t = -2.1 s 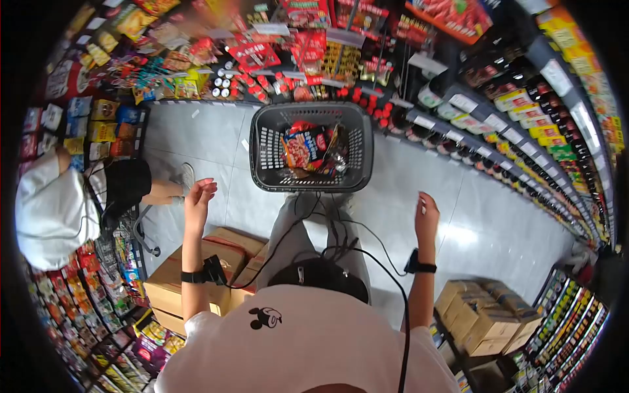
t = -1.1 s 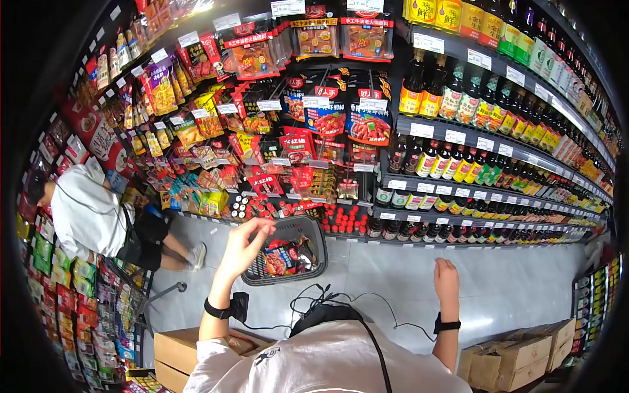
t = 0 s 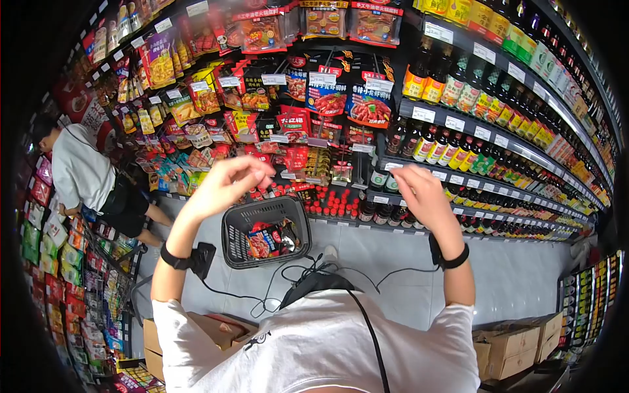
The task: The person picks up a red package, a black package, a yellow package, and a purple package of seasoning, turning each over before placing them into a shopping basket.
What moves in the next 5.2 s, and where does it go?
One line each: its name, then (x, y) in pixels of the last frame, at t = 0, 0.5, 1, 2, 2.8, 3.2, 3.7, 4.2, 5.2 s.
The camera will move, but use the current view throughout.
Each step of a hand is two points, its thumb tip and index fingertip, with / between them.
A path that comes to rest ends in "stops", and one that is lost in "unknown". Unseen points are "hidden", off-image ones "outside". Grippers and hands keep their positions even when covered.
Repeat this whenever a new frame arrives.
red and clear hot pot seasoning package: (262, 27) (262, 27) (262, 27) (263, 33) (259, 41) (258, 44) (256, 39) (254, 51) (289, 228)
left hand: (261, 175)/(266, 176) (344, 24)/(345, 28) (253, 31)/(253, 31) (246, 35)/(239, 27) (243, 34)/(242, 32) (236, 39)/(236, 35) (237, 39)/(234, 34) (236, 52)/(233, 46) (269, 212)/(272, 215)
right hand: (401, 181)/(397, 172) (367, 21)/(364, 23) (288, 24)/(288, 23) (276, 44)/(281, 41) (265, 37)/(267, 33) (263, 37)/(265, 33) (264, 30)/(264, 28) (265, 48)/(263, 41) (286, 198)/(286, 203)

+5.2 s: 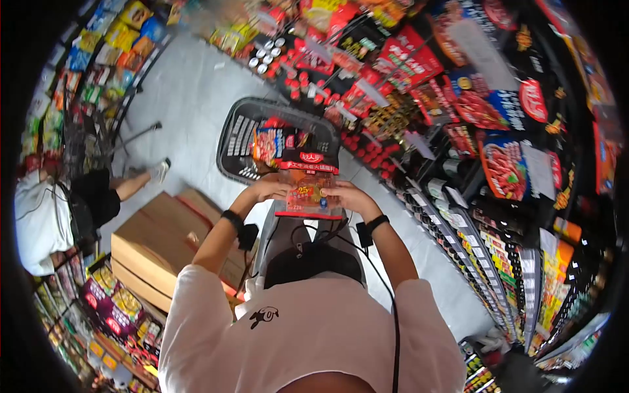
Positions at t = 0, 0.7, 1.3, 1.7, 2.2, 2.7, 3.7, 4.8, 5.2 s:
red and clear hot pot seasoning package: (309, 187) (290, 180) (277, 144) (275, 135) stops
left hand: (292, 188)/(295, 185) (282, 175)/(279, 174) (271, 145)/(273, 139) (269, 139)/(271, 133) (224, 147)/(229, 138) (197, 176)/(203, 167) (200, 131)/(205, 126) (116, 142)/(119, 136) (116, 124)/(120, 118)
right hand: (325, 190)/(321, 189) (302, 187)/(308, 185) (306, 186)/(308, 183) (356, 188)/(359, 183) (397, 232)/(401, 227) (372, 227)/(377, 222) (396, 207)/(399, 203) (282, 154)/(285, 148) (255, 183)/(259, 177)

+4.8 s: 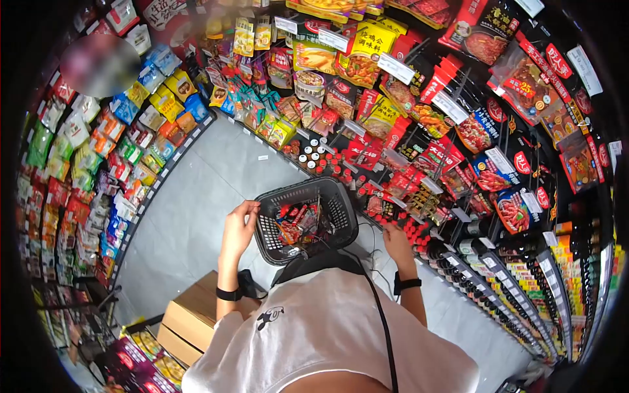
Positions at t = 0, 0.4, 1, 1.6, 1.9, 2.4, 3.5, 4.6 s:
yellow chicken seasoning pouch with red stripe: (365, 52) (365, 52) (365, 52) (365, 55) (365, 57) (363, 64) (345, 82) (335, 142)
left hand: (255, 209)/(256, 205) (245, 193)/(248, 189) (333, 90)/(335, 85) (343, 65)/(340, 52) (343, 61)/(343, 50) (341, 67)/(334, 58) (322, 73)/(323, 73) (310, 122)/(315, 120)
right hand: (386, 231)/(387, 227) (366, 254)/(367, 250) (371, 91)/(369, 88) (372, 70)/(380, 67) (369, 65)/(372, 63) (369, 67)/(371, 66) (353, 82)/(355, 82) (342, 140)/(342, 134)

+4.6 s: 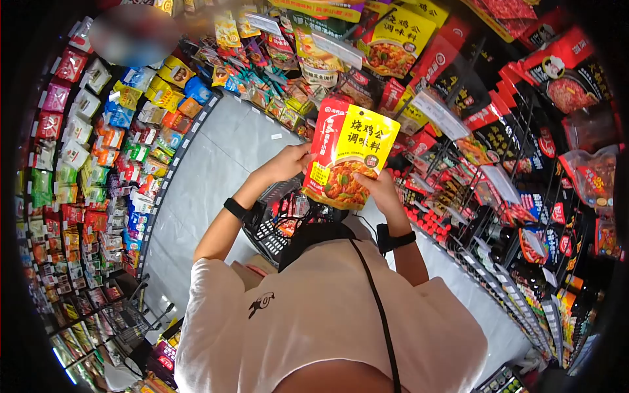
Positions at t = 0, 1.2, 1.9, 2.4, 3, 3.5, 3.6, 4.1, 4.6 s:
yellow chicken seasoning pouch with red stripe: (350, 154) (309, 218) (306, 216) (298, 213) stops
left hand: (315, 156)/(322, 149) (293, 222)/(290, 225) (290, 229)/(288, 230) (264, 211)/(263, 207) (205, 242)/(205, 228) (184, 299)/(185, 288) (196, 298)/(197, 290) (226, 313)/(226, 302) (173, 266)/(175, 258)
right hand: (356, 176)/(357, 164) (315, 217)/(318, 217) (312, 222)/(312, 223) (329, 217)/(323, 210) (300, 245)/(291, 240) (347, 296)/(356, 297) (350, 308)/(359, 312) (363, 323)/(371, 315) (329, 309)/(337, 303)

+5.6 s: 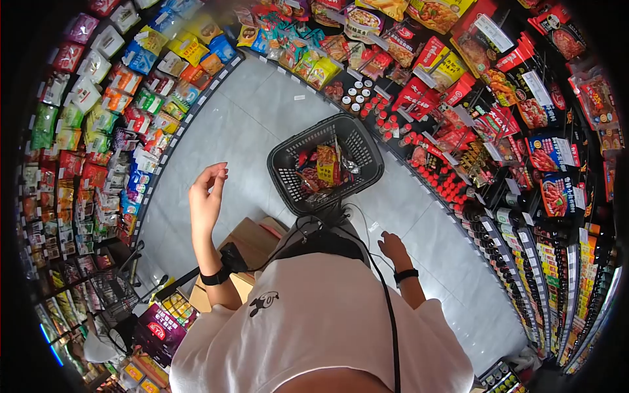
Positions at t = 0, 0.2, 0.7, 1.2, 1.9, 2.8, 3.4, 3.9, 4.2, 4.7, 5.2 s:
left hand: (223, 172)/(224, 166) (225, 165)/(227, 158) (214, 105)/(219, 98) (156, 85)/(160, 81) (158, 54)/(161, 50) outside outside outside outside outside outside
right hand: (378, 242)/(383, 236) (378, 238)/(384, 232) (360, 247)/(368, 244) (279, 219)/(290, 218) (274, 133)/(282, 133) outside outside outside outside outside outside

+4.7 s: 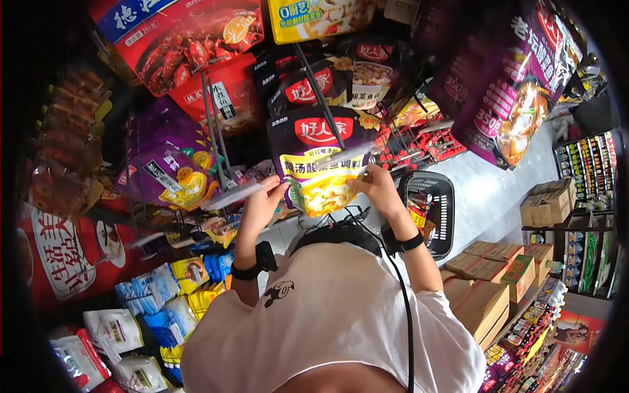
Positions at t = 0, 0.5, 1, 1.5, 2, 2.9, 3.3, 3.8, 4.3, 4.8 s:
purple and yellow fish seasoning pouch: (322, 161) (344, 185) (391, 196) (433, 220) (433, 242) (414, 246) (411, 230) (414, 205) (416, 190) (416, 190)
left hand: (286, 186)/(283, 184) (318, 208)/(315, 202) (383, 228)/(380, 222) (427, 238)/(422, 237) (427, 257)/(424, 253) (417, 243)/(412, 246) (412, 223)/(407, 226) (420, 213)/(419, 209) (424, 211)/(422, 209) (391, 248)/(387, 243)
right hand: (351, 183)/(352, 173) (385, 202)/(382, 188) (437, 219)/(432, 207) (458, 251)/(458, 242) (460, 275)/(459, 268) (437, 257)/(432, 257) (441, 232)/(437, 230) (437, 204)/(436, 197) (434, 230)/(433, 227) (450, 244)/(448, 241)

